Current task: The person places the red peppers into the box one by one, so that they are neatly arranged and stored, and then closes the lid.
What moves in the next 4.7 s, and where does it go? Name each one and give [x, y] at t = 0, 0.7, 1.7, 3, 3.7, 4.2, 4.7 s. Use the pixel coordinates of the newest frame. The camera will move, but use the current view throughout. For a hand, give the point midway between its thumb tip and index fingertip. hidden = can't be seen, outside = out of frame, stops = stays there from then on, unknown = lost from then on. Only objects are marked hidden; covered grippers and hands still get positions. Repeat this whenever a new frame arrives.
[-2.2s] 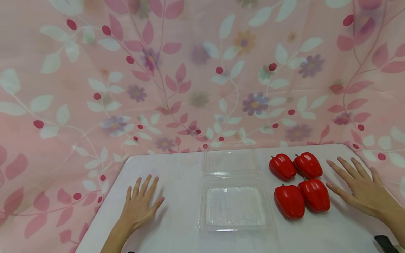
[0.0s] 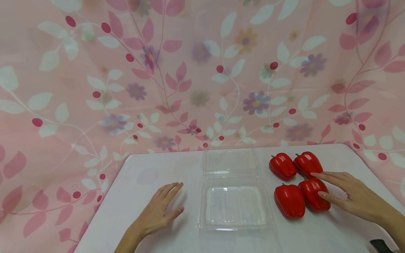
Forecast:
left hand: [181, 197] [190, 201] [195, 205] stops
right hand: [317, 188] [314, 191] [315, 194] [316, 196] [317, 195] [318, 196] [321, 195]

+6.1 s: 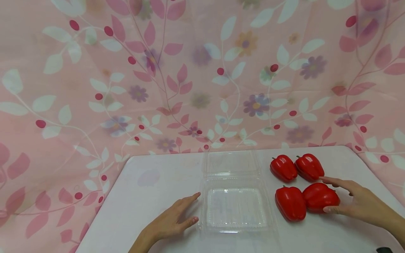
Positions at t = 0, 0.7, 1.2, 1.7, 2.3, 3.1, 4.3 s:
red bell pepper: [321, 197] [321, 198] [321, 193] [318, 189] [305, 187] [275, 189] [244, 199]
right hand: [324, 195] [325, 197] [326, 192] [323, 189] [310, 186] [278, 188] [245, 199]

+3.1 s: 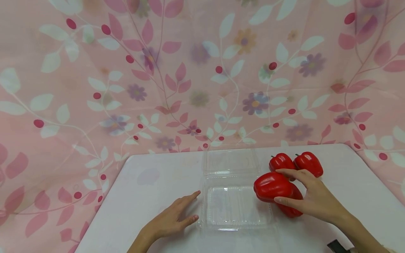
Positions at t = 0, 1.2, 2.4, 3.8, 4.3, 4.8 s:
red bell pepper: [273, 188] [243, 198] [225, 207] [219, 211] stops
right hand: [277, 186] [244, 198] [225, 208] [220, 213] [221, 212] [232, 206]

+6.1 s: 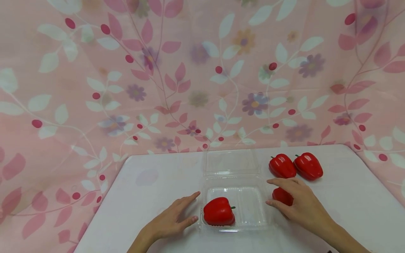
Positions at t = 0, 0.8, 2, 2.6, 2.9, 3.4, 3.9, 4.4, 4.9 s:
red bell pepper: [287, 200] [287, 200] [289, 201] [293, 201] stops
right hand: [267, 194] [282, 196] [288, 199] [292, 199] [293, 199] [294, 200] [293, 203] stops

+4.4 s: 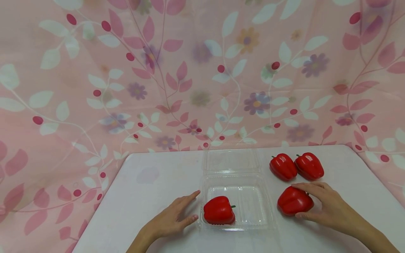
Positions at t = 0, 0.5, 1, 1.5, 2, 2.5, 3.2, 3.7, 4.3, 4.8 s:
red bell pepper: [296, 200] [297, 200] [297, 197] [293, 190] [278, 188] [263, 191] [251, 199] [251, 202] [252, 201] [251, 204]
right hand: [294, 203] [295, 203] [297, 199] [294, 191] [279, 187] [264, 189] [251, 200] [249, 203] stops

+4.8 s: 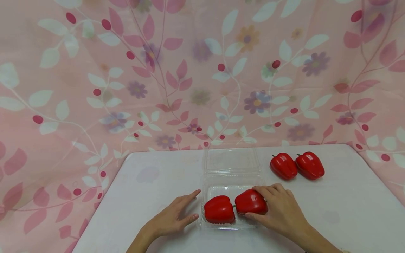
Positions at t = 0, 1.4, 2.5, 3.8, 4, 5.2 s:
right hand: [250, 204] [251, 208] [275, 188] [299, 173] [299, 172] [304, 166]

